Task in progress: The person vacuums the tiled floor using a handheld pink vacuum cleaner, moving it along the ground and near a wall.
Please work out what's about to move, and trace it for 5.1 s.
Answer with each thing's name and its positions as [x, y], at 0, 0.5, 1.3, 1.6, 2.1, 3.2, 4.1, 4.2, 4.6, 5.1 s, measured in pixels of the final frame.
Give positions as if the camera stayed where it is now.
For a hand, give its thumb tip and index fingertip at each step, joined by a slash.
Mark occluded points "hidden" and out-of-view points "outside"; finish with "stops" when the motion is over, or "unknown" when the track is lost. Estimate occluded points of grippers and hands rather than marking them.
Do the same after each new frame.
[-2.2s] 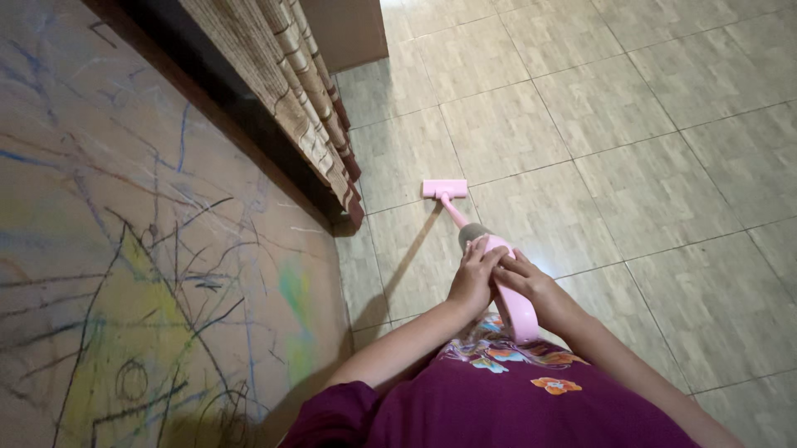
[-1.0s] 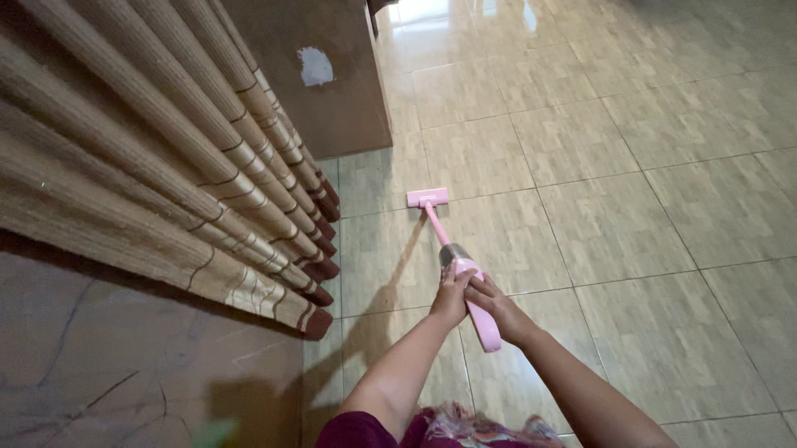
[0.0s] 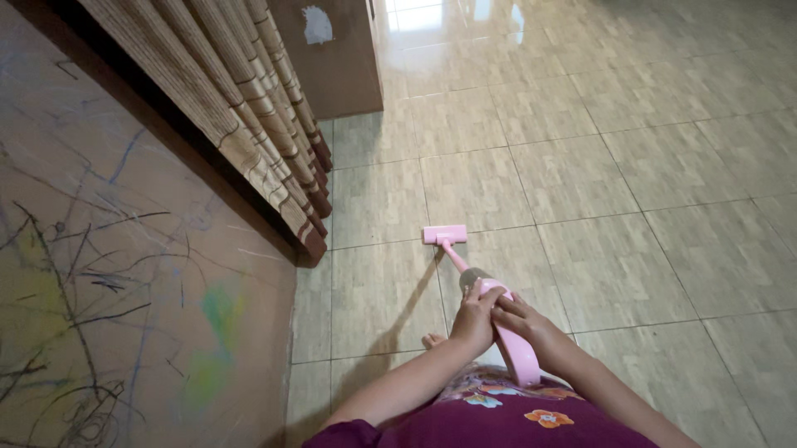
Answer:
pink stick vacuum cleaner: [476, 280] [470, 275] [458, 221] [450, 216] [452, 235] [473, 265] [451, 234] [452, 232] [452, 240] [452, 256]
left hand: [499, 313]/[503, 289] [490, 314]/[494, 290] [477, 254]/[477, 235] [466, 249]/[467, 230] [467, 267]/[471, 247] [493, 307]/[498, 284] [464, 273]/[481, 252] [463, 275]/[479, 249] [463, 283]/[480, 259] [468, 301]/[480, 281]
right hand: [507, 333]/[487, 311] [500, 335]/[481, 312] [481, 264]/[464, 251] [470, 259]/[455, 245] [470, 291]/[460, 261] [503, 319]/[486, 303] [469, 286]/[456, 269] [470, 288]/[456, 269] [468, 288]/[456, 271] [473, 315]/[462, 295]

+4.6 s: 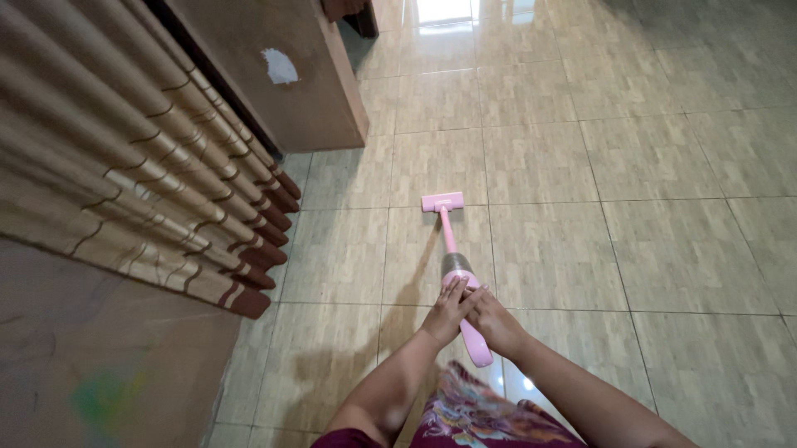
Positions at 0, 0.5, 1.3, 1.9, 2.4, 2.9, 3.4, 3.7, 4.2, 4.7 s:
pink stick vacuum cleaner: [456, 265] [455, 283] [451, 328] [470, 316] [463, 293] [479, 297] [472, 300] [471, 315] [471, 311] [475, 300]
left hand: [464, 309]/[484, 287] [468, 330]/[482, 311] [462, 379]/[481, 356] [492, 361]/[497, 338] [480, 337]/[488, 313] [498, 341]/[496, 309] [485, 335]/[496, 311] [485, 345]/[493, 320] [478, 342]/[488, 321] [485, 336]/[491, 315]
right hand: [469, 319]/[458, 299] [471, 348]/[462, 327] [475, 401]/[460, 369] [498, 382]/[481, 360] [477, 367]/[473, 334] [491, 380]/[489, 347] [494, 373]/[486, 340] [494, 378]/[483, 353] [484, 379]/[476, 354] [492, 365]/[483, 341]

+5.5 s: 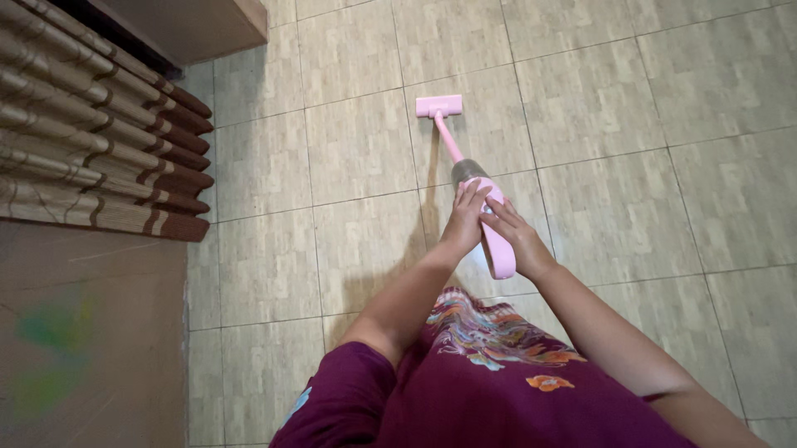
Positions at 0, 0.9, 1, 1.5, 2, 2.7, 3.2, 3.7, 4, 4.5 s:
pink stick vacuum cleaner: [468, 173] [474, 170] [474, 183] [464, 203] [471, 199] [463, 159] [457, 128] [472, 153] [472, 180] [476, 232]
left hand: [481, 211]/[489, 188] [486, 209]/[495, 185] [488, 221]/[496, 199] [481, 235]/[488, 212] [487, 234]/[493, 212] [474, 207]/[482, 184] [468, 169]/[476, 148] [482, 194]/[493, 170] [490, 217]/[495, 192] [503, 270]/[511, 245]
right hand: [494, 238]/[482, 215] [501, 241]/[487, 212] [503, 255]/[486, 225] [487, 291]/[480, 245] [505, 268]/[486, 244] [487, 235]/[474, 209] [479, 189]/[465, 169] [501, 224]/[486, 195] [499, 253]/[487, 221] [507, 321]/[500, 280]

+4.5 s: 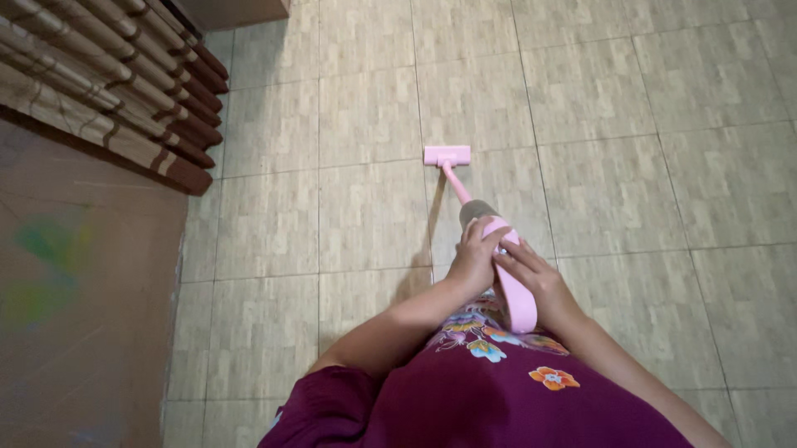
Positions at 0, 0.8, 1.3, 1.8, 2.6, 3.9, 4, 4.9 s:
pink stick vacuum cleaner: [477, 213] [485, 200] [489, 231] [491, 199] [469, 153] [499, 208] [499, 202] [501, 182]
left hand: [498, 253]/[508, 229] [504, 233]/[516, 212] [512, 275]/[525, 249] [507, 243]/[522, 214] [482, 187]/[501, 158] [514, 241]/[527, 218] [515, 236]/[526, 215] [512, 221]/[526, 198]
right hand: [499, 295]/[496, 254] [513, 255]/[500, 234] [525, 309]/[514, 276] [525, 268]/[515, 238] [497, 204]/[483, 186] [522, 269]/[509, 250] [521, 258]/[509, 243] [524, 228]/[516, 219]

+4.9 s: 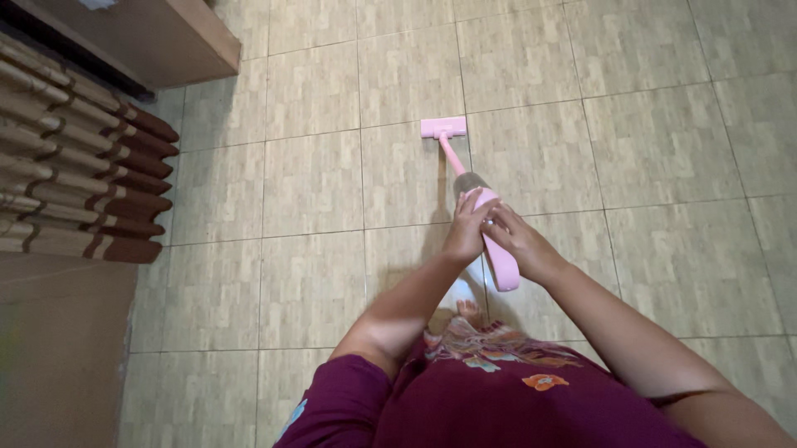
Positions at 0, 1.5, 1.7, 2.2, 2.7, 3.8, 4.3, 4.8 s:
pink stick vacuum cleaner: [470, 185] [467, 192] [470, 185] [460, 142] [465, 156] [493, 194] [487, 160] [488, 135]
left hand: [483, 223]/[496, 200] [489, 231]/[490, 209] [490, 227]/[491, 201] [475, 182]/[476, 153] [478, 190]/[479, 165] [514, 228]/[518, 199] [507, 200]/[510, 172] [512, 174]/[511, 145]
right hand: [490, 230]/[484, 221] [492, 254]/[476, 238] [492, 244]/[476, 231] [484, 189]/[464, 181] [491, 207]/[468, 193] [497, 263]/[517, 205] [493, 233]/[506, 179] [500, 202]/[511, 151]

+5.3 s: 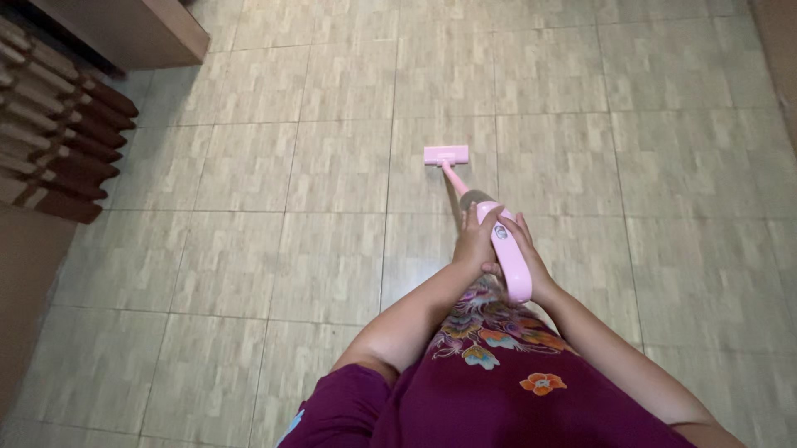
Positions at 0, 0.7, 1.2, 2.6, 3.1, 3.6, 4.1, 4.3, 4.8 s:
pink stick vacuum cleaner: [476, 203] [489, 244] [490, 219] [489, 213] [508, 240] [508, 221] [497, 185] [497, 182] [500, 213]
left hand: [496, 236]/[500, 208] [514, 281]/[517, 246] [513, 266]/[518, 231] [506, 246]/[508, 211] [535, 275]/[532, 237] [531, 267]/[527, 227] [523, 230]/[515, 192] [521, 226]/[514, 188] [520, 260]/[519, 213]
right hand: [484, 270]/[502, 219] [496, 317]/[516, 262] [494, 295]/[519, 243] [489, 277]/[503, 229] [515, 313]/[526, 263] [509, 292]/[520, 252] [500, 255]/[507, 215] [504, 250]/[507, 209] [504, 285]/[515, 238]

